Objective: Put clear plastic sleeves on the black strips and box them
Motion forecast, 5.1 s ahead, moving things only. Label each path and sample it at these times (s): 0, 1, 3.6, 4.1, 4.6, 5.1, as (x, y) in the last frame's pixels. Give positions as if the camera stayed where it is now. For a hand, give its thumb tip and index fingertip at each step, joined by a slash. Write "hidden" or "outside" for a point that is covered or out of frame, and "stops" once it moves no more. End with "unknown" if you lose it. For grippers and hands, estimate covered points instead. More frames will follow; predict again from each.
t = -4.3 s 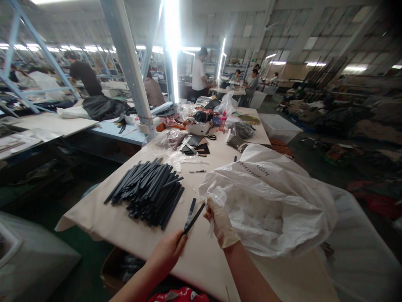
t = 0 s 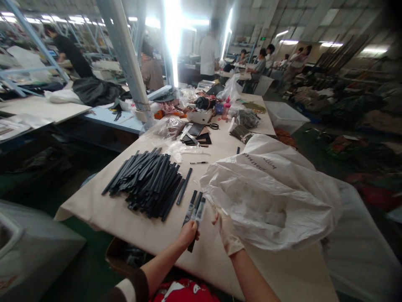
black strip: (184, 186) (191, 193) (193, 196) (203, 225) (210, 218) (206, 220)
clear plastic sleeve: hidden (200, 203) (200, 204) (210, 210) (217, 207) (206, 218)
right hand: (217, 208)/(214, 214) (203, 193)/(200, 194) (203, 199)/(202, 204) (222, 200)/(221, 208) (204, 225)/(199, 229) (214, 208)/(202, 207)

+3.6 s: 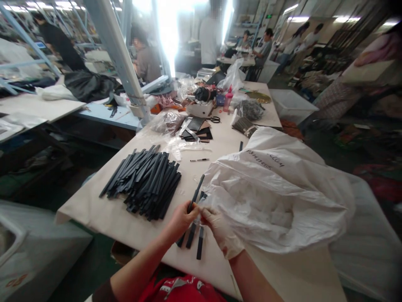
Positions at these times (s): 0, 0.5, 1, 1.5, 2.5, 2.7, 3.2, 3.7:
black strip: (192, 206) (202, 245) (210, 238) (206, 232) hidden hidden hidden hidden
clear plastic sleeve: (200, 211) (211, 221) (218, 219) (207, 227) hidden hidden hidden hidden
left hand: (199, 209)/(197, 214) (201, 246)/(202, 253) (195, 240)/(194, 238) (201, 238)/(196, 248) (245, 201)/(243, 196) (252, 205)/(245, 204) (221, 209)/(220, 211) (171, 197)/(173, 195)
right hand: (204, 206)/(202, 211) (225, 210)/(223, 217) (204, 244)/(198, 245) (216, 216)/(202, 214) (253, 193)/(250, 199) (255, 197)/(251, 196) (227, 207)/(219, 202) (208, 197)/(207, 201)

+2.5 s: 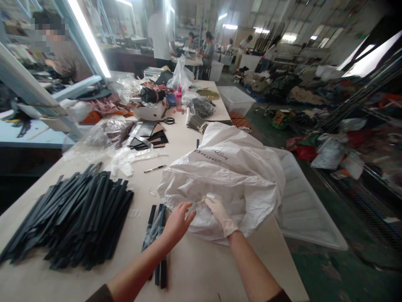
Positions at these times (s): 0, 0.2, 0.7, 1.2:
left hand: (195, 211)/(194, 204) (196, 217)/(193, 216) (154, 240)/(156, 242) (114, 233)/(118, 228)
right hand: (202, 198)/(202, 205) (196, 208)/(195, 206) (155, 239)/(149, 234) (145, 225)/(149, 229)

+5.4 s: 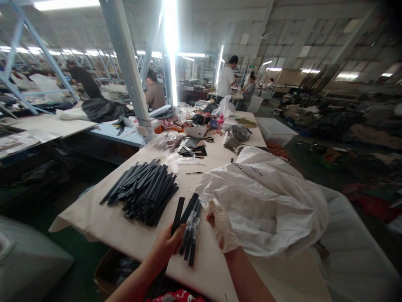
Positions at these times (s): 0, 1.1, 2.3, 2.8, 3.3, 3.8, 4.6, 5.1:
black strip: (183, 220) (192, 230) (192, 211) (201, 219) hidden hidden hidden hidden
black strip: (175, 225) (186, 226) (181, 211) (185, 227) (191, 217) (196, 209) (200, 198) (188, 212)
clear plastic sleeve: hidden (214, 213) (199, 206) (200, 220) hidden hidden hidden hidden
clear plastic sleeve: hidden hidden hidden hidden hidden (230, 198) (214, 214) (199, 211)
left hand: (188, 224)/(184, 231) (194, 230)/(192, 236) (188, 213)/(187, 217) (190, 231)/(188, 237) unknown

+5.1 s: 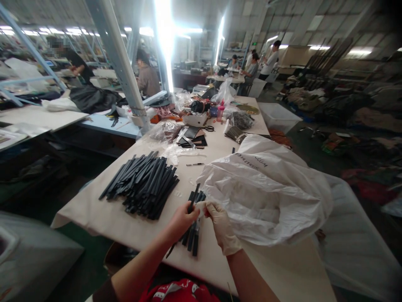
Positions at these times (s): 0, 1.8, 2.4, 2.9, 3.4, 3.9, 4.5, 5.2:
black strip: (190, 210) (216, 208) (206, 211) (187, 209) hidden hidden hidden hidden
black strip: hidden hidden hidden hidden (171, 189) (188, 209) (189, 224) (198, 212)
clear plastic sleeve: (201, 209) (220, 204) (206, 211) (188, 209) hidden hidden hidden hidden
clear plastic sleeve: hidden hidden hidden (214, 214) (212, 201) (207, 197) (211, 205) (207, 205)
left hand: (201, 209)/(196, 214) (209, 215)/(205, 224) (207, 214)/(207, 216) (187, 205)/(186, 206) (172, 191)/(175, 193) (189, 212)/(186, 219) (192, 225)/(187, 232) (194, 219)/(192, 218)
right hand: (205, 204)/(203, 210) (214, 202)/(202, 203) (214, 200)/(212, 200) (217, 204)/(216, 207) (216, 194)/(216, 202) (208, 184)/(206, 190) (216, 194)/(214, 202) (206, 209)/(200, 210)

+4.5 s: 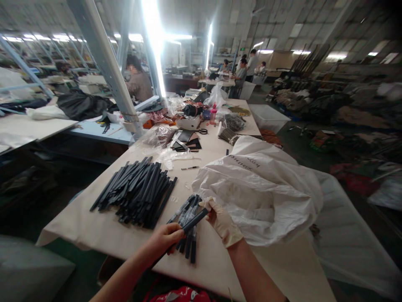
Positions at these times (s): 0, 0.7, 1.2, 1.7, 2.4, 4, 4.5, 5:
black strip: (183, 231) (192, 218) (191, 220) (181, 210) hidden hidden hidden hidden
clear plastic sleeve: (205, 210) (201, 210) (191, 220) (182, 207) hidden hidden hidden hidden
clear plastic sleeve: hidden hidden hidden hidden (243, 199) (220, 221) (194, 216) (195, 206)
left hand: (186, 232)/(182, 240) (188, 225)/(187, 225) (187, 227)/(184, 238) (182, 206)/(180, 214) (231, 209)/(234, 208) (217, 226)/(215, 219) (191, 210)/(191, 214) (165, 196)/(168, 194)
right hand: (210, 197)/(208, 206) (200, 214)/(194, 216) (201, 206)/(190, 209) (236, 194)/(234, 197) (241, 203)/(241, 207) (221, 205)/(216, 200) (193, 210)/(192, 215) (198, 195)/(200, 200)

